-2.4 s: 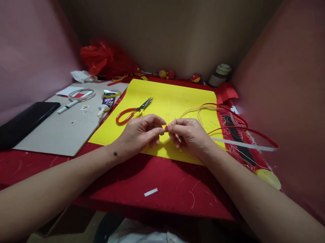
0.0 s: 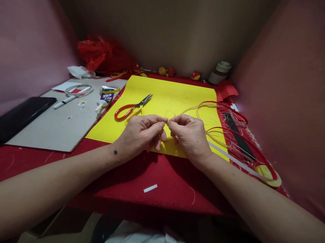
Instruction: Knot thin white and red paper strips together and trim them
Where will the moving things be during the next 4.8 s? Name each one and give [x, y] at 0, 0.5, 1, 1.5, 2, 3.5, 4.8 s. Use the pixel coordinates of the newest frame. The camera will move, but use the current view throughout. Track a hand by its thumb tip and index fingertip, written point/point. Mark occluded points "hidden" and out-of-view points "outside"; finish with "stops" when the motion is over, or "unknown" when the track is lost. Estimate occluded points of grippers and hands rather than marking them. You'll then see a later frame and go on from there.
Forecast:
left hand: [166, 125]/[170, 128] [165, 122]/[163, 123] [162, 122]/[163, 124] [165, 126]/[163, 127] [163, 126]/[162, 127] [164, 124]/[162, 126] [162, 128]/[163, 131]
right hand: [167, 123]/[168, 127] [163, 122]/[165, 128] [163, 123]/[166, 130] [163, 126]/[165, 134] [164, 125]/[167, 132] [165, 126]/[164, 132] [165, 127]/[166, 130]

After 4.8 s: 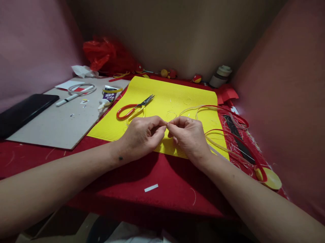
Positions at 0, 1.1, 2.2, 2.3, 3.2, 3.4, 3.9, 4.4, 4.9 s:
left hand: [164, 127]/[165, 131] [165, 124]/[164, 127] [163, 126]/[164, 129] [164, 125]/[163, 128] [163, 123]/[163, 127] [164, 124]/[164, 127] [166, 124]/[165, 128] [164, 123]/[166, 127] [166, 123]/[166, 123]

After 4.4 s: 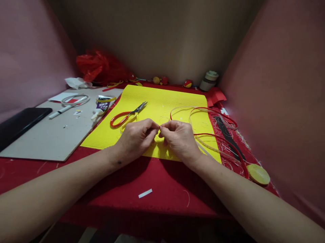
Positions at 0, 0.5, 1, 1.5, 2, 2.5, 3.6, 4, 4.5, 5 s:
left hand: [156, 129]/[157, 132] [157, 128]/[157, 129] [159, 128]/[157, 130] [157, 129]/[156, 131] [155, 131]/[155, 133] [156, 129]/[156, 124] [156, 130]/[156, 134] [156, 131]/[157, 131] [157, 128]/[158, 128] [154, 133]/[154, 135]
right hand: [161, 130]/[159, 133] [160, 129]/[159, 134] [159, 127]/[158, 130] [158, 128]/[160, 132] [158, 129]/[157, 131] [157, 127]/[160, 133] [160, 134]/[164, 138] [159, 131]/[165, 135] [156, 127]/[163, 133] [158, 133]/[161, 137]

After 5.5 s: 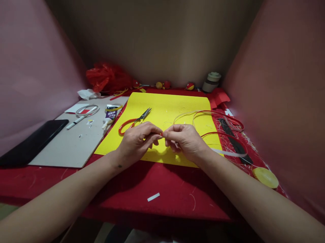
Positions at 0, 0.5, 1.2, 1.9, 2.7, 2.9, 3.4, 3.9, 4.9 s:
right hand: [162, 135]/[167, 139] [164, 139]/[165, 141] [165, 140]/[167, 144] [162, 132]/[167, 138] [164, 142]/[167, 146] [164, 140]/[166, 144] [164, 136]/[166, 141] [163, 139]/[166, 142] [164, 140]/[166, 142]

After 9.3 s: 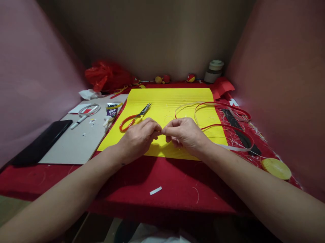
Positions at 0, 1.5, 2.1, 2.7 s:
long thin red and white paper strips: [213, 125] [213, 125] [208, 126] [204, 128]
right hand: [163, 134]/[166, 136] [163, 135]/[167, 141] [160, 131]/[167, 138] [157, 135]/[166, 142]

